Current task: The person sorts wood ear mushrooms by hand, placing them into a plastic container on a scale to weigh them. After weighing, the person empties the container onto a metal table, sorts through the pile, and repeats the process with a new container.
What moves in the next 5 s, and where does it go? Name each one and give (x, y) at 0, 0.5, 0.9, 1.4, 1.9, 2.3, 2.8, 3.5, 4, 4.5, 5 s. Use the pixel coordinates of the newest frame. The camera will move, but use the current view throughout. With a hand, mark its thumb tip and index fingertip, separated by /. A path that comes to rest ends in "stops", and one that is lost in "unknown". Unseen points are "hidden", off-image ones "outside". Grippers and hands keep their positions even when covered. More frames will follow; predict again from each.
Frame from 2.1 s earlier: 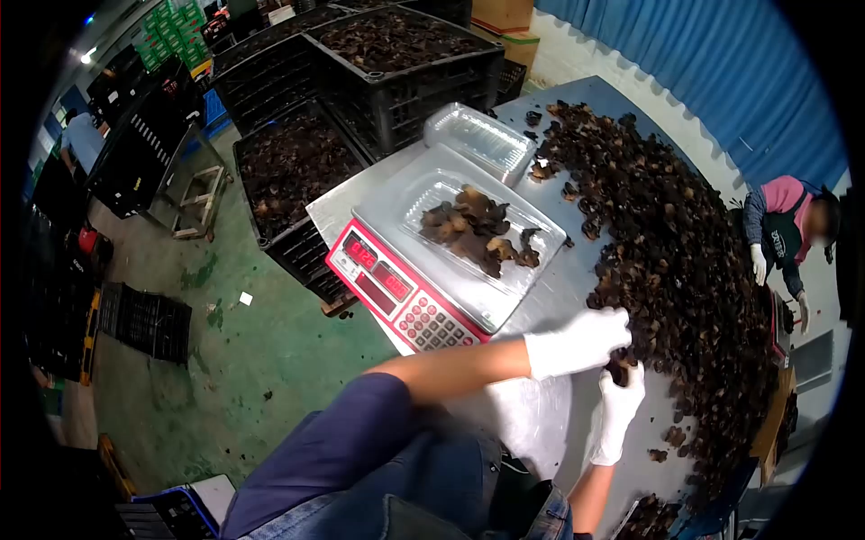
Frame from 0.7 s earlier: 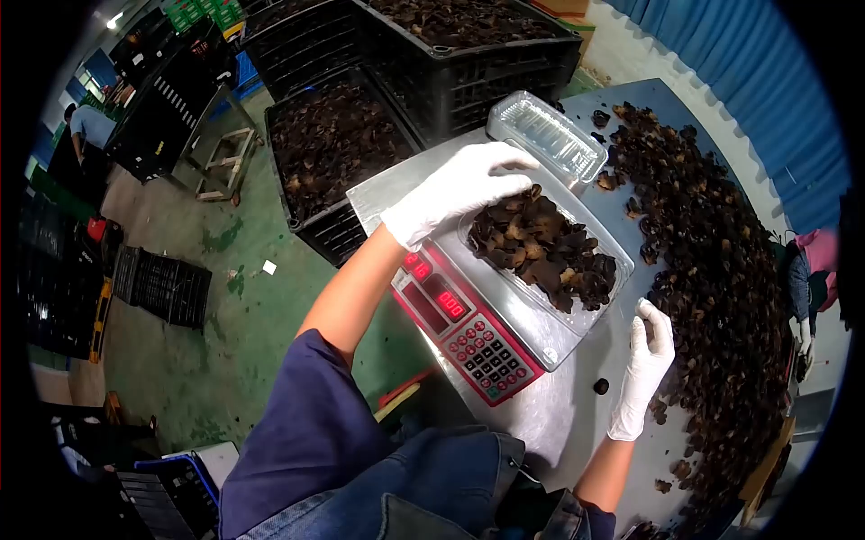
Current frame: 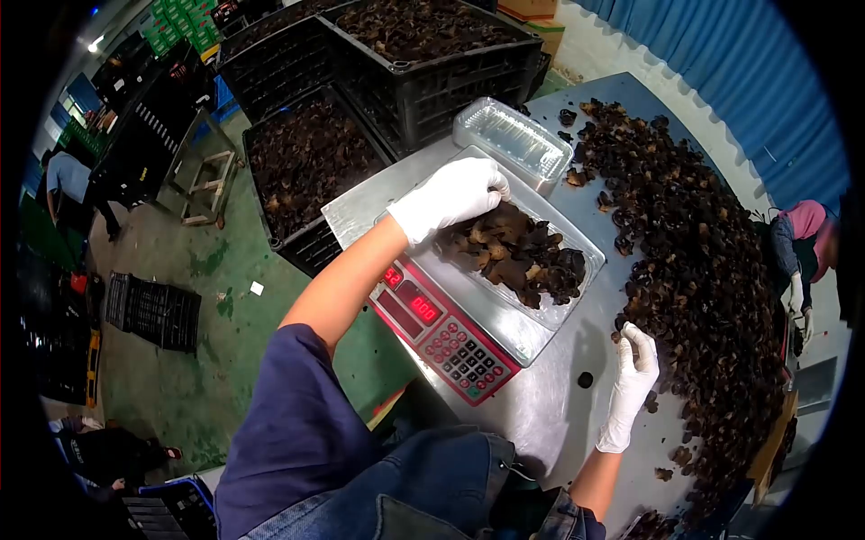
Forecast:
clear plastic tray: (516, 248) (516, 248) (516, 248) (516, 248) (516, 248) (516, 248) (516, 248) (516, 248) (516, 248) (515, 248) (591, 393)
handful of wood ear mushrooms: (520, 250) (520, 250) (520, 250) (520, 250) (520, 250) (520, 250) (520, 250) (520, 250) (520, 250) (516, 252) (591, 391)
left hand: (497, 200)/(499, 196) (496, 200)/(499, 194) (594, 389)/(606, 383) (546, 355)/(562, 346) (431, 268)/(434, 218) (457, 239)/(491, 201) (470, 203)/(485, 189) (583, 409)/(607, 394) (431, 232)/(422, 200) (439, 243)/(439, 212) (513, 338)/(539, 313)
right hand: (622, 341)/(623, 328) (625, 364)/(627, 354) (620, 404)/(621, 398) (629, 435)/(635, 424) (563, 470)/(580, 456) (598, 458)/(627, 452) (597, 462)/(614, 455) (610, 433)/(622, 424) (600, 307)/(627, 284) (591, 282)/(597, 274) (626, 443)/(635, 423)

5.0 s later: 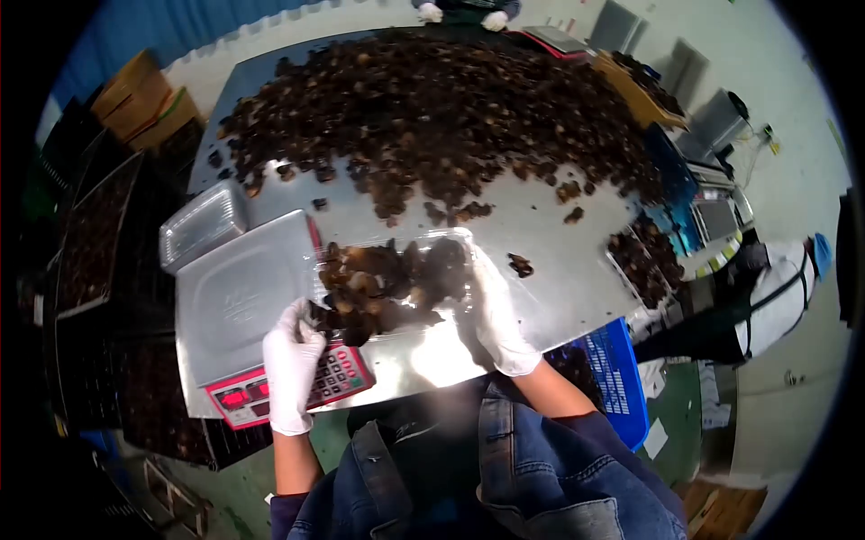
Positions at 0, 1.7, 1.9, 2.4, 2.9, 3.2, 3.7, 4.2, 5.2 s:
clear plastic tray: (395, 283) (622, 263) stops
handful of wood ear mushrooms: (392, 283) (624, 265) (624, 265) hidden hidden hidden hidden hidden hidden
left hand: (309, 332)/(300, 299) (194, 226)/(197, 213) (208, 232)/(208, 232) (212, 239)/(215, 229) (212, 241)/(218, 240) (192, 191)/(191, 190) (225, 193)/(223, 191) (331, 89)/(303, 93) (442, 164)/(447, 140)
right hand: (473, 265)/(464, 245) (484, 264)/(506, 231) (445, 245)/(463, 212) (459, 223)/(459, 194) (242, 194)/(226, 173) (296, 168)/(289, 157) (385, 202)/(377, 172) (378, 93)/(390, 73) (522, 216)/(520, 176)

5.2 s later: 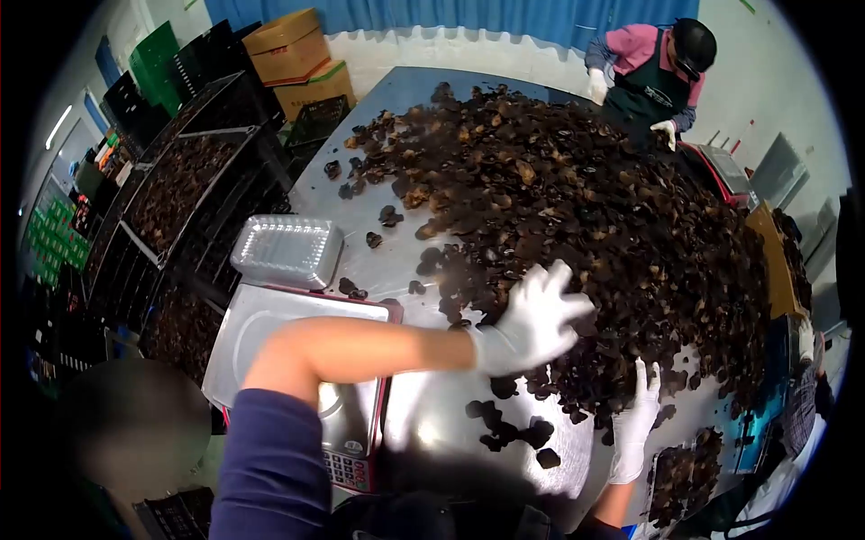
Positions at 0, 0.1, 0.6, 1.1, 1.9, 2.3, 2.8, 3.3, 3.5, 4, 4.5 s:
left hand: (566, 334)/(586, 303) (517, 266)/(511, 222) (561, 395)/(567, 348) (431, 274)/(441, 260) (289, 246)/(291, 245) (273, 266)/(278, 267) (276, 265)/(278, 265) (267, 259)/(267, 259) (267, 258)/(269, 256) (282, 262)/(287, 259) (290, 269)/(296, 268)
right hand: (617, 403)/(640, 362) (619, 410)/(641, 366) (571, 394)/(591, 362) (602, 385)/(611, 361) (631, 500)/(633, 481) (610, 295)/(610, 269) outside (555, 498)/(593, 473) (533, 479)/(569, 448) (510, 393)/(501, 383) (457, 290)/(468, 286)

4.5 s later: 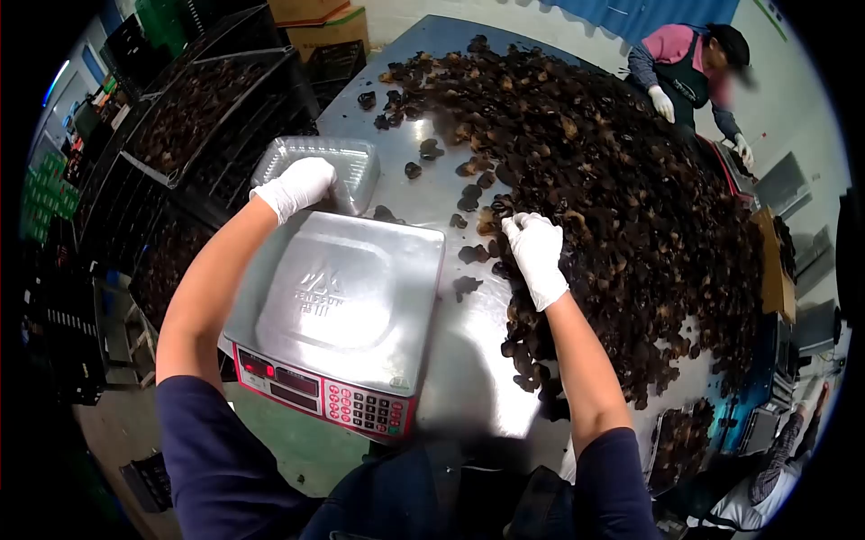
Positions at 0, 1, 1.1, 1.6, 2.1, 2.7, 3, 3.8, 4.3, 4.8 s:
clear plastic tray: (316, 173) (295, 271) (304, 297) (297, 313) stops
handful of wood ear mushrooms: hidden hidden hidden hidden hidden hidden hidden (543, 406) (554, 402) (566, 391)
left hand: (323, 193)/(329, 193) (313, 347)/(326, 329) (312, 368)/(326, 349) (525, 433)/(531, 380) (522, 430)/(506, 374) (524, 429)/(506, 371) (524, 430)/(498, 372) (528, 428)/(533, 366) (543, 419)/(565, 388) (542, 408)/(557, 383)
right hand: (500, 228)/(510, 226) (598, 483)/(612, 466) (600, 453)/(615, 434) (527, 409)/(534, 390) (507, 373)/(513, 348) (593, 423)/(616, 401) (546, 374)/(556, 346) (541, 446)/(588, 403) (550, 427)/(580, 392) (548, 410)/(569, 389)

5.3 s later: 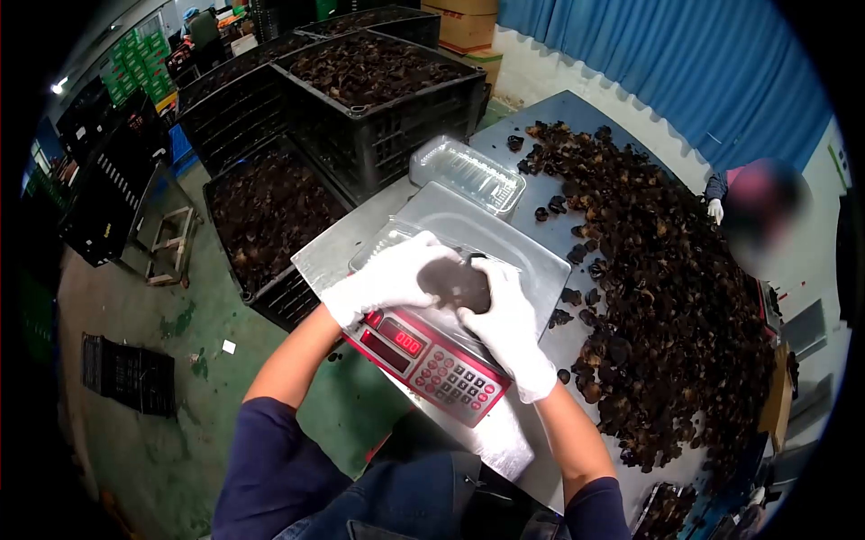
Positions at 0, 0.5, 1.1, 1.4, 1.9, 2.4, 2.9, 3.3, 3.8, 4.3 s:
handful of wood ear mushrooms: (456, 282) (515, 291) (503, 288) stops
left hand: (436, 302)/(455, 260) (477, 318)/(485, 222) (533, 457)/(553, 428) (538, 466)/(553, 432) (579, 411)/(601, 384) (581, 403)/(594, 390) (590, 347)/(593, 345) (629, 422)/(633, 419) (568, 432)/(589, 389) (581, 428)/(597, 414)
right hand: (461, 312)/(478, 263) (528, 327)/(576, 267) (636, 424)/(667, 416) (609, 455)/(642, 446) (596, 423)/(623, 401) (617, 471)/(631, 460) (628, 502)/(637, 494) (623, 463)/(642, 448) (621, 441)/(641, 422) (595, 445)/(615, 422)

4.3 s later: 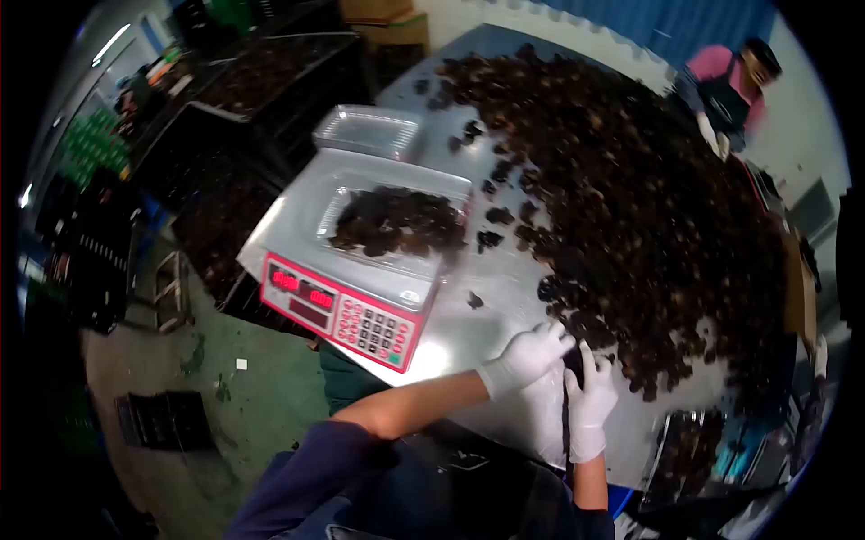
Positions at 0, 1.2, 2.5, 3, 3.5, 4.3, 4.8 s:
clear plastic tray: (392, 221) (392, 221) (386, 224) (495, 304) (601, 470) (664, 452) (666, 445)
handful of wood ear mushrooms: (396, 221) (396, 221) (385, 223) (495, 304) (605, 468) (664, 452) (666, 445)
left hand: (551, 358)/(565, 339) (326, 195)/(329, 163) (325, 188)/(328, 179) (438, 262)/(432, 222) (629, 433)/(642, 400) (664, 461)/(691, 441) (535, 476)/(552, 471)
right hand: (568, 376)/(583, 345) (472, 224)/(479, 185) (459, 218)/(448, 214) (556, 349)/(575, 317) (614, 513)/(619, 497) (653, 496)/(659, 490) (622, 483)/(620, 461)

